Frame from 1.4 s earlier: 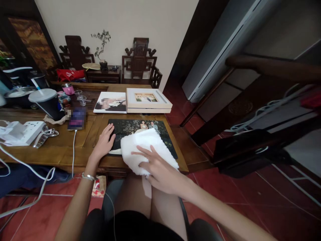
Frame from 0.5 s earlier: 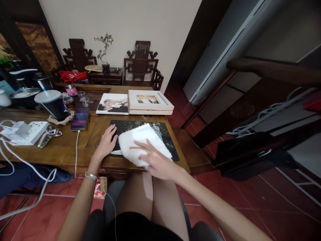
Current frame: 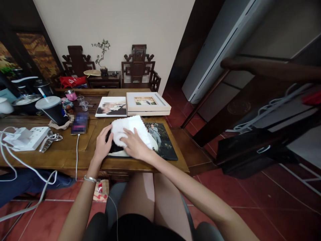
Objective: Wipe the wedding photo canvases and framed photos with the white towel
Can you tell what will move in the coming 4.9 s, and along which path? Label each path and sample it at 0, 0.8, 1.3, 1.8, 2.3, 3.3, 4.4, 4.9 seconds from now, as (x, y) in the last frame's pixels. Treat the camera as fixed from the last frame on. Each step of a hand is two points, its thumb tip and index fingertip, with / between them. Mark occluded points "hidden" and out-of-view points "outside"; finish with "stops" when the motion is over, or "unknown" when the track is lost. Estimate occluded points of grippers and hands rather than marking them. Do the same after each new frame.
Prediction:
white towel: (131, 132) (132, 122) (161, 124) (163, 138) (164, 135) (164, 146) (151, 153) (144, 125)
left hand: (113, 133)/(114, 126) (116, 138)/(117, 132) (116, 138)/(119, 133) (117, 138)/(118, 132) (116, 138)/(118, 132) stops
right hand: (127, 146)/(119, 142) (122, 127)/(120, 125) (154, 131)/(151, 133) (166, 152)/(158, 153) (163, 149)/(156, 150) (164, 165)/(155, 164) (155, 180)/(144, 180) (138, 136)/(131, 132)

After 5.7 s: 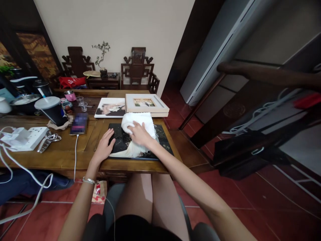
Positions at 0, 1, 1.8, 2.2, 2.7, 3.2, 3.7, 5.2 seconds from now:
white towel: (139, 126) (126, 139) (127, 125) (160, 125) (160, 137) (160, 144) (157, 127) (167, 152)
left hand: (115, 138)/(116, 131) (106, 132)/(110, 125) (115, 138)/(116, 132) (116, 138)/(117, 132) stops
right hand: (133, 134)/(127, 130) (126, 158)/(116, 155) (118, 129)/(115, 129) (155, 130)/(150, 131) (159, 150)/(154, 151) (160, 163)/(152, 163) (153, 136)/(147, 134) (176, 175)/(166, 176)

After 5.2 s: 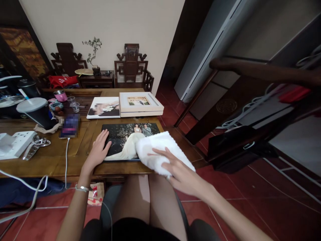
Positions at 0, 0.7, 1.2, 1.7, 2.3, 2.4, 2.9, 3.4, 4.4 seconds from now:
white towel: (161, 153) (157, 153) (143, 125) (137, 156) (131, 143) (132, 153) (142, 132) (138, 145) (155, 127)
right hand: (171, 176)/(162, 179) (161, 178)/(152, 179) (135, 134)/(131, 131) (139, 182)/(125, 178) (128, 164)/(119, 160) (134, 179)/(124, 178) (132, 140)/(129, 136) (145, 161)/(138, 164) (152, 137)/(148, 138)

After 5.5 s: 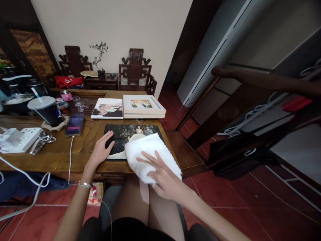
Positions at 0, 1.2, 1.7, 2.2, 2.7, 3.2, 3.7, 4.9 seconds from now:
white towel: (152, 156) (123, 144) (116, 142) (255, 124) (230, 137) (160, 141) (158, 140) (152, 134)
dark wedding photo canvas with white back and stand: (136, 141) (136, 141) (136, 141) (186, 108) (141, 138) (131, 144) stops
left hand: (115, 141)/(116, 133) (100, 133)/(102, 124) (93, 133)/(98, 127) (128, 146)/(127, 140) (112, 137)/(112, 138) (109, 136)/(107, 138) (112, 143)/(102, 136) (112, 143)/(112, 135)
right hand: (158, 182)/(149, 185) (114, 162)/(112, 165) (108, 156)/(102, 155) (172, 130)/(181, 114) (207, 139)/(223, 139) (161, 153)/(151, 152) (159, 155)/(147, 152) (151, 147)/(144, 146)

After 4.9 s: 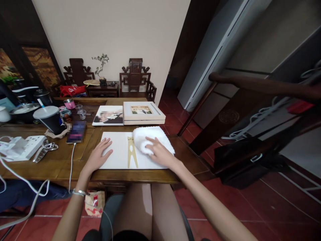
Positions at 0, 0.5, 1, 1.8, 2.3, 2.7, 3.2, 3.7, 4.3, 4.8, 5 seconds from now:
white towel: (152, 141) (160, 161) (151, 136) (152, 137) (161, 160) (151, 137) (156, 150) (155, 146) (150, 133) (164, 170) (154, 146)
right hand: (152, 153)/(145, 153) (163, 181)/(152, 182) (147, 147)/(142, 146) (148, 148)/(142, 147) (169, 181)/(157, 179) (146, 147)/(140, 146) (161, 163)/(154, 164) (157, 160)/(149, 161) (146, 140)/(142, 140) (173, 197)/(157, 195) (150, 155)/(146, 157)

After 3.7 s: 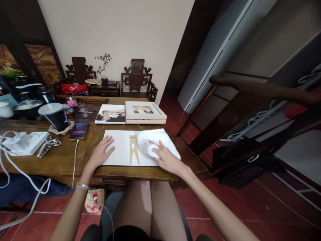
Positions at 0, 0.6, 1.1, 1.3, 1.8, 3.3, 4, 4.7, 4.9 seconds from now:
white towel: (157, 144) (151, 131) (165, 167) (156, 145) (145, 156) (131, 155) (121, 143) (121, 133) (133, 138)
left hand: (115, 147)/(115, 140) (115, 147)/(115, 140) (115, 147)/(115, 140) (114, 147)/(115, 140) (112, 146)/(113, 138) (110, 145)/(113, 138) (102, 140)/(105, 132) (110, 145)/(113, 140) (111, 145)/(113, 139)
right hand: (158, 158)/(150, 158) (148, 138)/(143, 139) (174, 193)/(158, 190) (152, 153)/(148, 155) (148, 179)/(139, 180) (123, 173)/(117, 170) (114, 158)/(109, 153) (111, 137)/(111, 136) unknown

